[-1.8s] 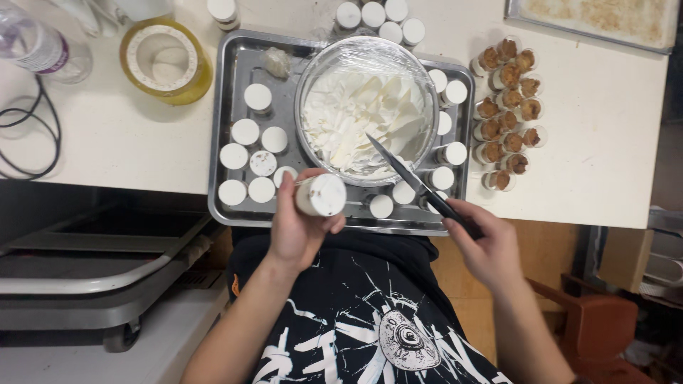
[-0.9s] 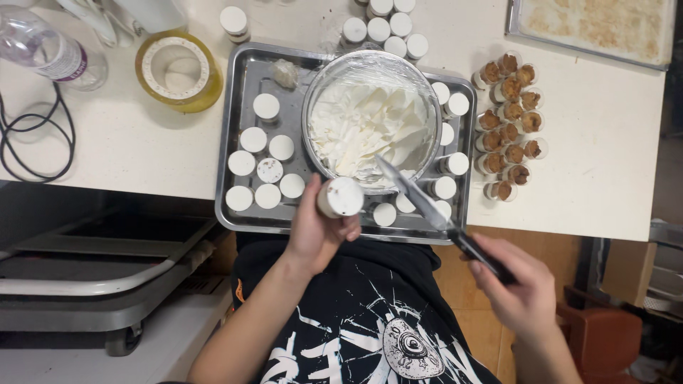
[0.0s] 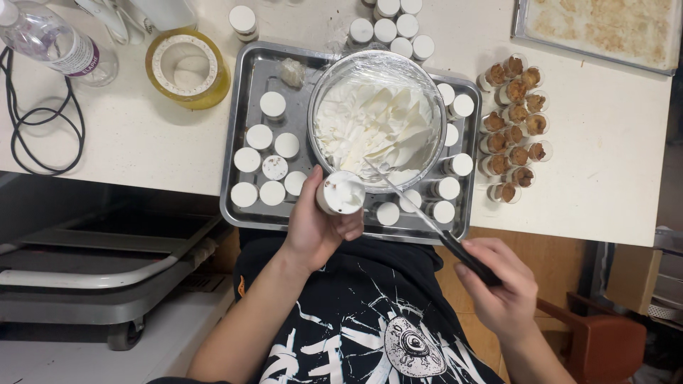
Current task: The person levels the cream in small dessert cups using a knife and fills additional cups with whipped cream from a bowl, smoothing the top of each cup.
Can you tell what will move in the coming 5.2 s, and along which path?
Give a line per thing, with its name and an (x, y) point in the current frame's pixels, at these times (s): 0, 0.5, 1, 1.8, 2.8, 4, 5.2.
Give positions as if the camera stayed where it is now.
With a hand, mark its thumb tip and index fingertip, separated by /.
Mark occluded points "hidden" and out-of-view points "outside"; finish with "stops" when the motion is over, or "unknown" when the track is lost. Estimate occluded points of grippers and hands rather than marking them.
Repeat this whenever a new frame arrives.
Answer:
black-handled knife: (440, 231) (405, 250) (409, 232) (426, 234) (416, 243) (450, 235) (463, 246)
dessert cup with speckled cream top: (343, 194) (350, 195) (360, 215) (332, 202) (349, 207) (355, 223) (340, 194)
left hand: (317, 167)/(354, 196) (317, 172)/(354, 180) (345, 186)/(371, 213) (301, 169)/(336, 184) (329, 176)/(358, 210) (344, 185)/(364, 220) (307, 173)/(343, 180)
right hand: (457, 264)/(463, 243) (430, 280)/(431, 256) (431, 260)/(434, 240) (453, 269)/(454, 247) (443, 276)/(441, 254) (473, 266)/(476, 248) (475, 280)/(478, 262)

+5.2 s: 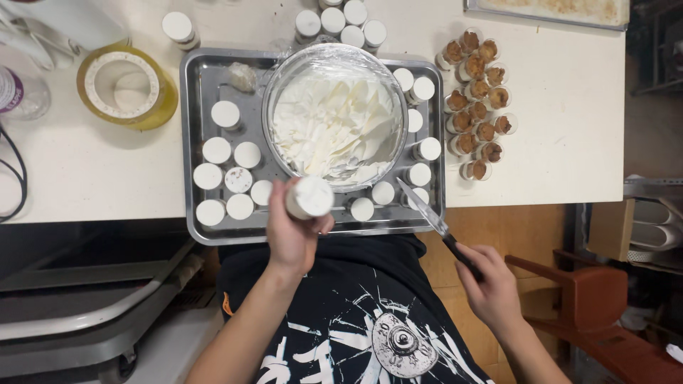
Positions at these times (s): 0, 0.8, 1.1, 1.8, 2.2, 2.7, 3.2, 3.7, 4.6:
black-handled knife: (443, 231) (391, 235) (387, 248) (404, 227) (419, 222) (433, 224) (417, 221) (423, 186) (414, 223)
dessert cup with speckled cream top: (311, 198) (334, 197) (332, 197) (317, 197) (326, 198) (300, 223) (292, 216) (289, 222) (289, 222)
left hand: (274, 181)/(313, 183) (292, 183)/(328, 177) (292, 186)/(324, 178) (285, 177)/(321, 191) (293, 179)/(332, 195) (314, 245)/(301, 207) (300, 226)/(282, 204) (262, 232)/(249, 220) (246, 11)/outside
right hand: (458, 264)/(459, 246) (417, 284)/(413, 256) (412, 292)/(407, 264) (431, 261)/(417, 240) (428, 247)/(426, 229) (439, 262)/(443, 244) (425, 257)/(428, 237) (454, 224)/(445, 202) (437, 254)/(432, 235)

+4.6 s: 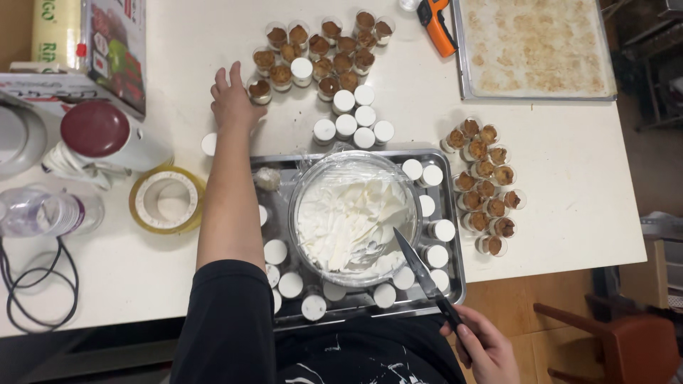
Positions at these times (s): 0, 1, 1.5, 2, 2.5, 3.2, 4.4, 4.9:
black-handled knife: (435, 294) (442, 289) (440, 282) (432, 279) (427, 282) (431, 286) (453, 251) (410, 264)
sponge dessert cup: (257, 129) (257, 129) (257, 129) (257, 129) (267, 147) (296, 275) outside outside
dark sponge dessert cup: (259, 91) (294, 136) stops
sponge dessert cup: (281, 77) (281, 77) (284, 90) (281, 114) (278, 137) stops
sponge dessert cup: (289, 52) (288, 60) (288, 65) (286, 95) (291, 118) stops
left hand: (262, 110)/(232, 63) (306, 103)/(284, 29) (301, 120)/(289, 48) (302, 124)/(288, 81) (275, 146)/(256, 112) (284, 213)/(246, 172) (361, 346)/(341, 307) (352, 341)/(319, 306)
right hand: (462, 329)/(455, 307) (465, 324)/(460, 303) (463, 315)/(459, 296) (459, 315)/(453, 294) (454, 318)/(446, 295) (460, 323)/(449, 300) (485, 264)/(475, 253) (437, 260)/(432, 260)

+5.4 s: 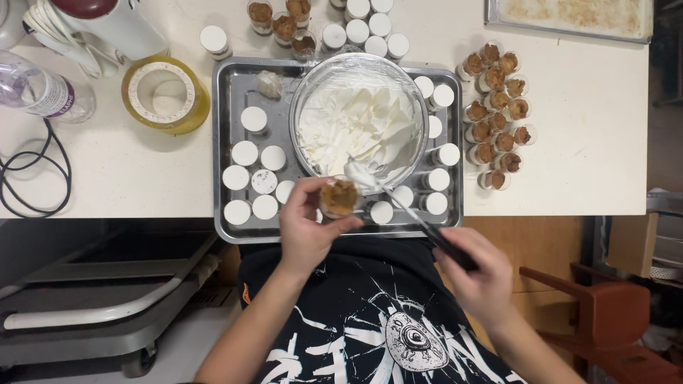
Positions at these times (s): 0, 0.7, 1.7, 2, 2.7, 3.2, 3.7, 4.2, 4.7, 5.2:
black-handled knife: (423, 224) (443, 250) (391, 155) (386, 172) (406, 229) (440, 249) (446, 247) (453, 242) stops
sponge dessert cup: (338, 198) (338, 195) (318, 196) (300, 192) (354, 192) (340, 183) (350, 197) (352, 201) (354, 198) (358, 203)
left hand: (360, 220)/(333, 181) (360, 221)/(333, 183) (338, 215)/(309, 177) (316, 211)/(288, 178) (368, 212)/(354, 173) (345, 204)/(329, 162) (355, 222)/(348, 172) (356, 227)/(350, 175) (356, 223)/(350, 177) (355, 228)/(356, 179)
right hand: (438, 254)/(442, 232) (474, 274)/(463, 262) (409, 162)/(400, 150) (413, 185)/(395, 178) (416, 261)/(424, 242) (460, 279)/(457, 262) (475, 275)/(467, 257) (485, 269)/(475, 251) stops

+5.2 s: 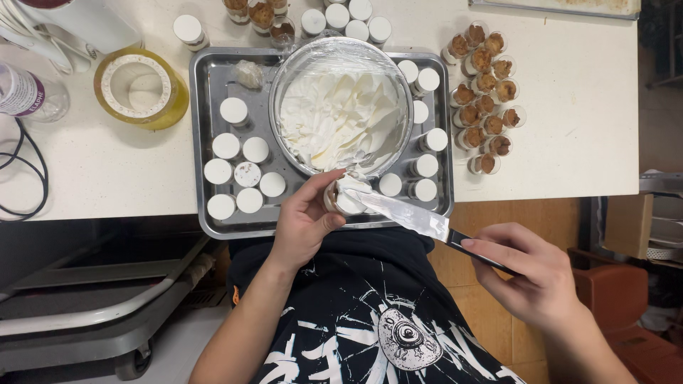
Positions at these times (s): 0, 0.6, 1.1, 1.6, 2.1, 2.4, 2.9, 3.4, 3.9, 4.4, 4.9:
black-handled knife: (444, 233) (443, 228) (439, 238) (439, 249) (443, 260) (446, 259) (452, 248) (448, 248) (447, 247) (441, 242) (428, 250)
sponge dessert cup: (346, 196) (346, 198) (337, 203) (335, 219) (338, 240) (337, 244) (340, 219) (344, 224) (344, 227) (334, 211) (321, 207)
left hand: (342, 222)/(343, 172) (331, 219)/(343, 171) (305, 189)/(344, 179) (311, 184)/(346, 203) (335, 196)/(354, 232) (340, 201)/(355, 243) (303, 193)/(346, 200) (302, 209)/(347, 201) (300, 218)/(344, 202) (294, 198)/(337, 188) (282, 190)/(322, 184)
right hand: (477, 260)/(466, 241) (477, 255)/(468, 238) (473, 260)/(465, 245) (479, 266)/(465, 254) (488, 274)/(471, 265) (499, 274)/(476, 265) (484, 267)/(480, 252) (479, 269)/(471, 253) (481, 269)/(473, 255) (468, 266)/(465, 250) (466, 278)/(452, 248)

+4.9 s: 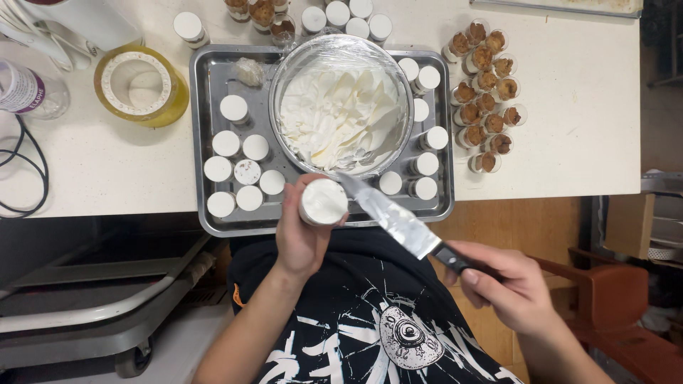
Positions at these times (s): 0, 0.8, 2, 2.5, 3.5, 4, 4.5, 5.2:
black-handled knife: (429, 246) (410, 232) (406, 236) (416, 227) (399, 238) (416, 235) (381, 266) (403, 235)
sponge dessert cup: (322, 203) (323, 196) (333, 207) (318, 201) (323, 204) (302, 198) (313, 204) (297, 219)
left hand: (283, 185)/(323, 180) (279, 190)/(313, 172) (318, 177)/(352, 204) (285, 174)/(324, 185) (297, 173)/(330, 186) (282, 169)/(319, 192) (285, 173)/(320, 186) (306, 194)/(325, 211)
right hand: (468, 275)/(454, 244) (433, 268)/(430, 237) (427, 262)/(426, 246) (437, 262)/(438, 237) (422, 273)/(420, 249) (436, 264)/(437, 245) (415, 290)/(407, 270) (432, 259)/(426, 244)

